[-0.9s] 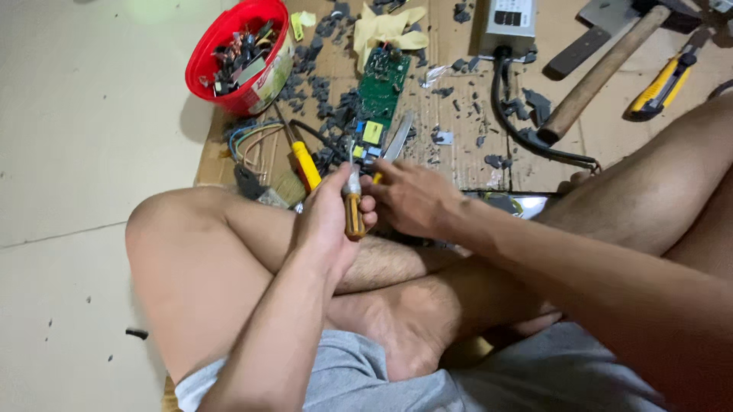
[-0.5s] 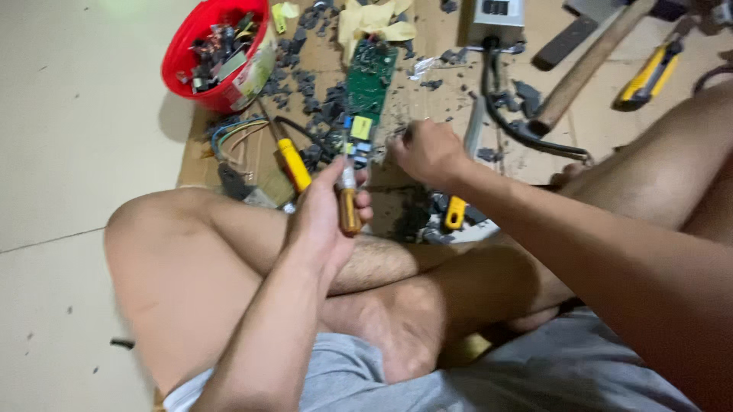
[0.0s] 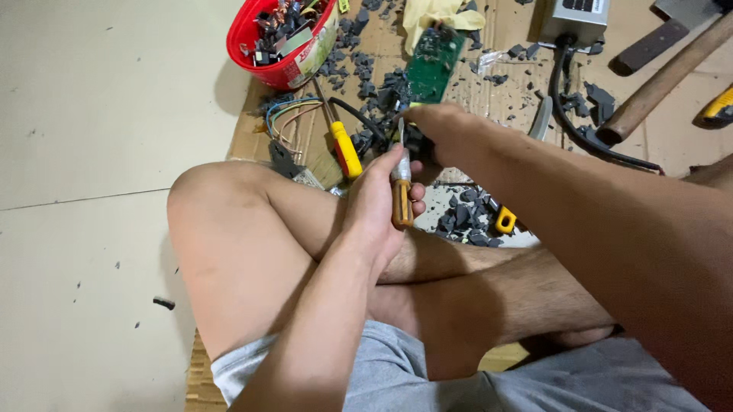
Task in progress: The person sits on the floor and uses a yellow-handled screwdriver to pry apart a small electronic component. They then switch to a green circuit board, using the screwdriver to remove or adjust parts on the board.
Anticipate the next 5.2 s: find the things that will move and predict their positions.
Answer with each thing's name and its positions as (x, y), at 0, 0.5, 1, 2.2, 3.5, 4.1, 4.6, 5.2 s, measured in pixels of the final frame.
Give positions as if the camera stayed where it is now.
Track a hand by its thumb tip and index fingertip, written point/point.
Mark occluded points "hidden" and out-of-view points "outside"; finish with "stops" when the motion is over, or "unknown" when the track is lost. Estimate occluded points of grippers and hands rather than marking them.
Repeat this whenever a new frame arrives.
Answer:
amber-handled flat screwdriver: (402, 181) (407, 180) (411, 181) (464, 192) (443, 179) (444, 171) (455, 155) (430, 175)
green circuit board: (428, 82) (469, 104) (474, 96) (473, 103) (452, 125) (451, 125) (458, 120) (441, 126)
left hand: (400, 146)/(405, 155) (404, 143)/(415, 154) (412, 146)/(418, 159) (456, 199)/(466, 199) (445, 179)/(448, 175) (443, 175)/(446, 175) (454, 161)/(453, 175) (425, 179)/(421, 168)
right hand: (393, 116)/(415, 122) (507, 152)/(498, 114) (453, 136)/(494, 102) (470, 157)/(522, 125) (474, 179)/(497, 136) (483, 168)/(502, 161) (491, 150)/(511, 158) (460, 177)/(483, 148)

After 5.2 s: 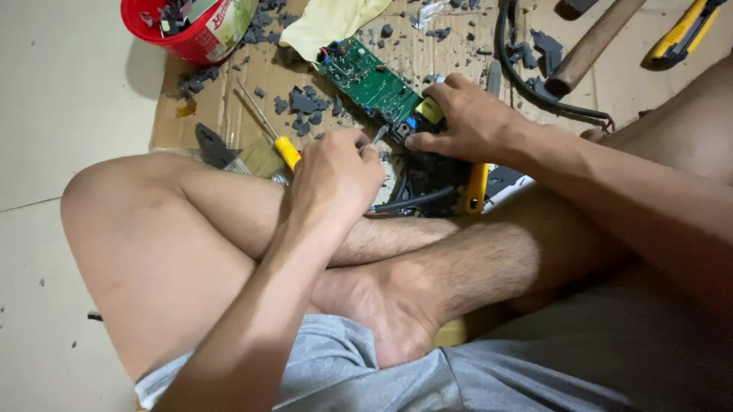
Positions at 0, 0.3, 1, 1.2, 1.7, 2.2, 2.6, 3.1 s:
amber-handled flat screwdriver: (371, 144) (369, 152) (368, 152) (368, 152) (398, 165) (438, 134) (396, 163) (393, 161)
green circuit board: (376, 88) (377, 89) (379, 89) (379, 89) (383, 90) (371, 60) (381, 87) (382, 80)
left hand: (365, 149)/(363, 138) (368, 155)/(368, 163) (368, 156)/(367, 154) (369, 158)/(371, 154) (399, 176)/(405, 151) (432, 132)/(424, 115) (398, 161)/(401, 162) (392, 164)/(390, 173)
right hand: (406, 144)/(430, 110) (412, 172)/(425, 92) (439, 147)/(440, 136) (451, 129)/(455, 118) (442, 142)/(446, 111) (444, 146)/(441, 114) (411, 138)/(439, 104) (429, 100)/(434, 113)

